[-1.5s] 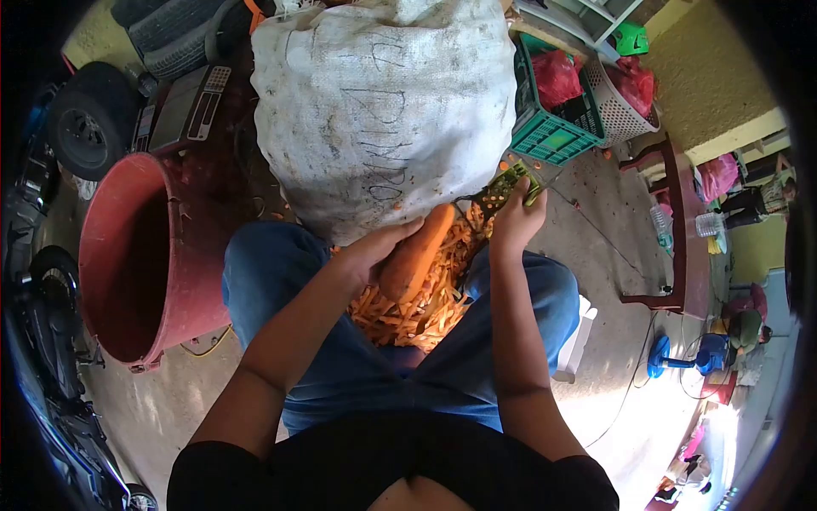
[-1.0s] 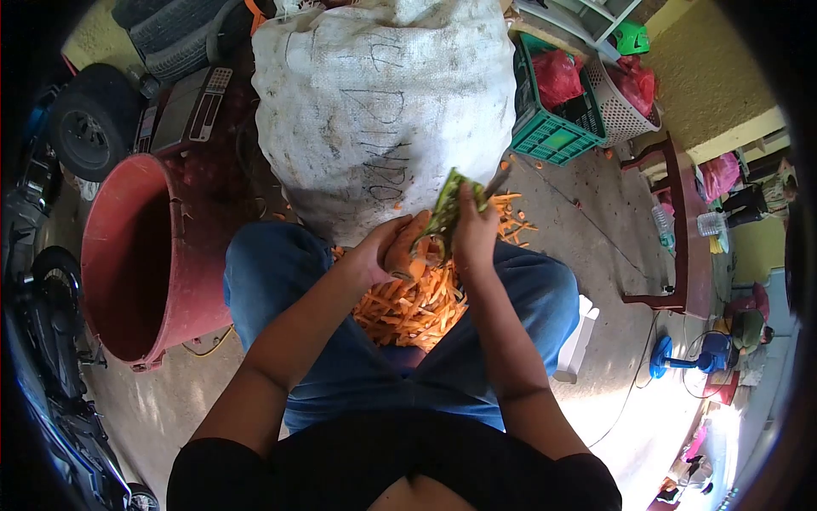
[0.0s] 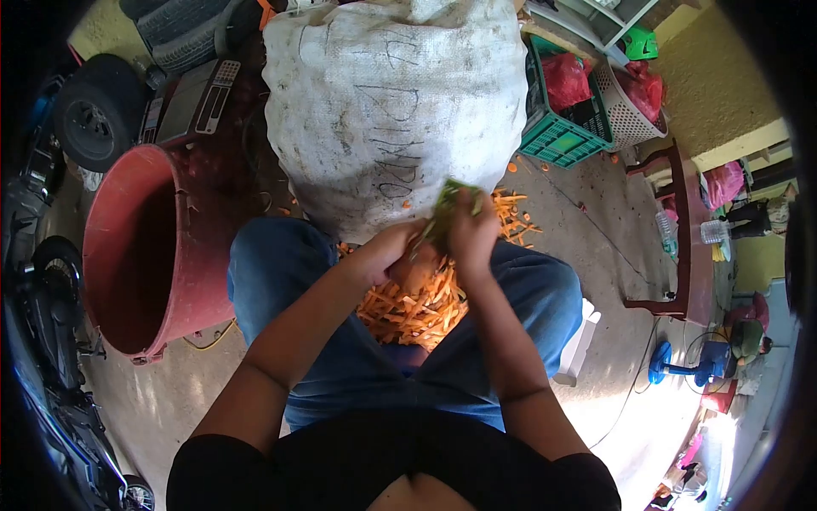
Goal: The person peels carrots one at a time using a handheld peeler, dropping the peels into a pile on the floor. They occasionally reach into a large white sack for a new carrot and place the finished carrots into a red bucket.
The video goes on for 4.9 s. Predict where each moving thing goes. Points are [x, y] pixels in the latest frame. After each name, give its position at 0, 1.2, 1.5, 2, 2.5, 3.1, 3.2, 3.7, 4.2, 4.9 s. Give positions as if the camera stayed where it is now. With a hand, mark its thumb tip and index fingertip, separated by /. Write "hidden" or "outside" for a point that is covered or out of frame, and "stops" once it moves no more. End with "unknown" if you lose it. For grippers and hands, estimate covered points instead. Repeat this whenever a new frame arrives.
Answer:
large orange carrot: [415, 264] [418, 256] [425, 251] [441, 275] [424, 258] [430, 228] [426, 220] [429, 262] [420, 214] [421, 207]
green handheld peeler: [446, 215] [438, 218] [523, 196] [535, 192] [444, 214] [470, 242] [459, 256] [460, 262] [432, 252] [441, 253]
knife with yellow handle: hidden [471, 196] [564, 186] hidden hidden [469, 207] [457, 218] [446, 226] [456, 194] [445, 216]
left hand: [425, 228]/[439, 241] [423, 216]/[442, 229] [431, 228]/[448, 250] [436, 238]/[449, 250] [420, 220]/[440, 231] [436, 250]/[428, 230] [433, 243]/[422, 226] [434, 273]/[431, 256] [420, 225]/[417, 200] [414, 235]/[411, 204]
right hand: [472, 187]/[469, 195] [459, 191]/[456, 197] [539, 177]/[529, 186] [548, 177]/[542, 181] [465, 189]/[463, 198] [471, 218]/[477, 215] [456, 226]/[464, 223] [448, 225]/[451, 222] [429, 213]/[421, 203] [442, 227]/[449, 218]

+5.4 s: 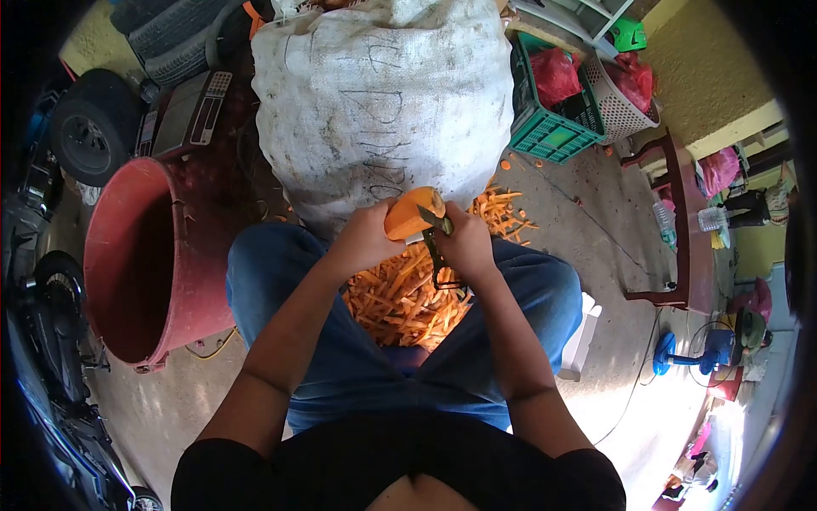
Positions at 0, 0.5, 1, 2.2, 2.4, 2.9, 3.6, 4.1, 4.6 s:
large orange carrot: [412, 213] [420, 217] [448, 284] hidden hidden hidden hidden hidden hidden
green handheld peeler: [438, 254] [441, 252] [444, 221] [471, 231] [478, 238] [497, 214] [486, 211] [491, 212] [496, 211]
knife with yellow handle: [438, 221] [451, 215] hidden [501, 187] [498, 192] [494, 187] [489, 181] [497, 181] [505, 184]
left hand: [403, 240]/[401, 206] [404, 241]/[403, 207] [430, 303]/[448, 250] [154, 225]/[134, 208] [207, 143]/[198, 123] outside [369, 32]/[362, 14] [352, 5]/outside [226, 22]/[281, 12]
right hand: [433, 225]/[443, 216] [441, 215]/[447, 211] [440, 205]/[446, 206] [482, 191]/[468, 196] [483, 201]/[474, 208] [502, 191]/[501, 193] [490, 189]/[494, 197] [496, 190]/[497, 196] [502, 191]/[504, 193]

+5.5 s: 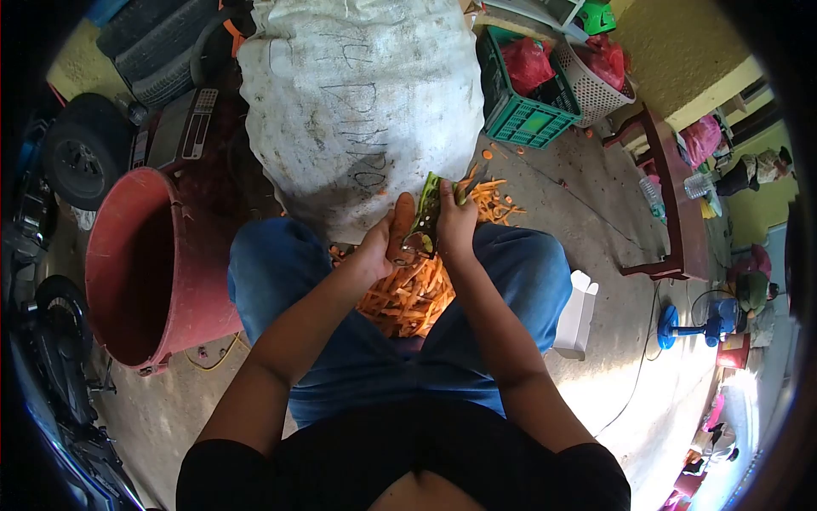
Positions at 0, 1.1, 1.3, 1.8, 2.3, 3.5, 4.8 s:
large orange carrot: [402, 227] [422, 254] [414, 239] [428, 260] [418, 245] [413, 244] [424, 255]
green handheld peeler: [425, 212] [466, 190] [485, 186] [502, 189] [464, 188] [446, 190] [519, 180]
left hand: [395, 207]/[415, 215] [415, 231]/[423, 245] [412, 218]/[426, 232] [422, 245]/[435, 254] [406, 227]/[422, 239] [412, 228]/[428, 234] [415, 227]/[429, 244]
right hand: [446, 182]/[439, 188] [483, 170]/[481, 181] [504, 167]/[495, 176] [514, 173]/[504, 182] [483, 170]/[479, 180] [471, 167]/[467, 174] [534, 166]/[524, 172]

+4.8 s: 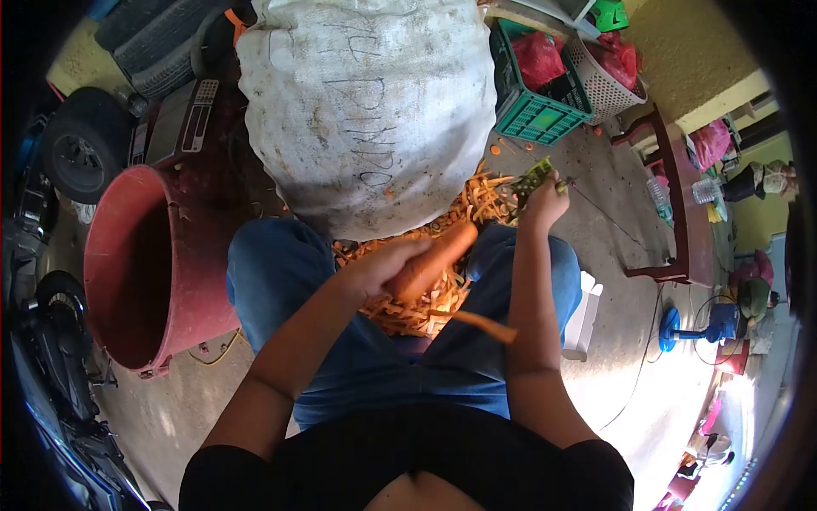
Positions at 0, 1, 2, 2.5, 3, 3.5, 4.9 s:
large orange carrot: [431, 262] [423, 247] [408, 253] [410, 231] [416, 240] [431, 223] hidden
green handheld peeler: [531, 184] [467, 187] [420, 221] [436, 214] [487, 190] [451, 194] [543, 159]
knife with yellow handle: hidden hidden [454, 204] [483, 197] [531, 182] hidden [538, 158]
left hand: [423, 233]/[437, 250] [416, 219]/[437, 238] [407, 213]/[427, 224] [408, 208]/[429, 222] [411, 218]/[433, 239] [428, 225]/[439, 230] [399, 232]/[390, 233]
right hand: [548, 171]/[536, 176] [492, 168]/[485, 173] [445, 187]/[444, 190] [464, 182]/[458, 187] [510, 169]/[499, 175] [477, 168]/[467, 175] [543, 138]/[532, 136]

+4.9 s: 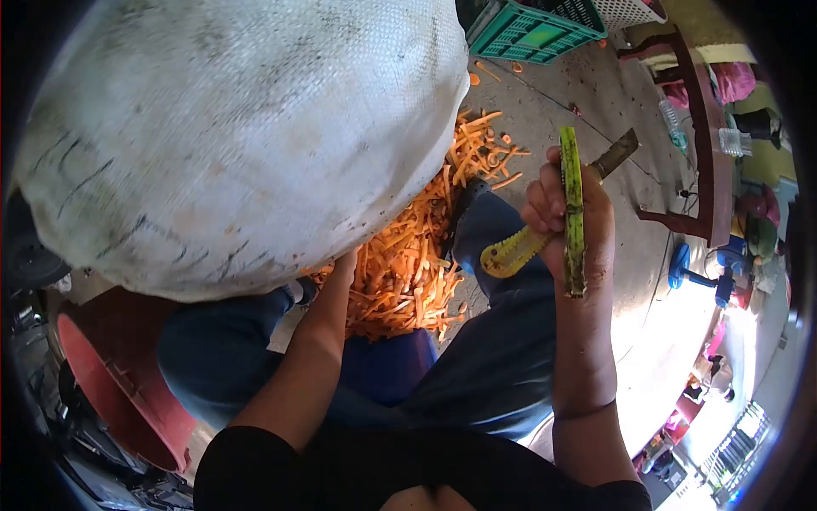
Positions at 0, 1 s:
green handheld peeler: [572, 208] [534, 190]
knife with yellow handle: [562, 204] [544, 195]
left hand: [357, 229]/[349, 228] [390, 251]/[391, 257]
right hand: [574, 155]/[553, 150] [552, 141]/[534, 148]

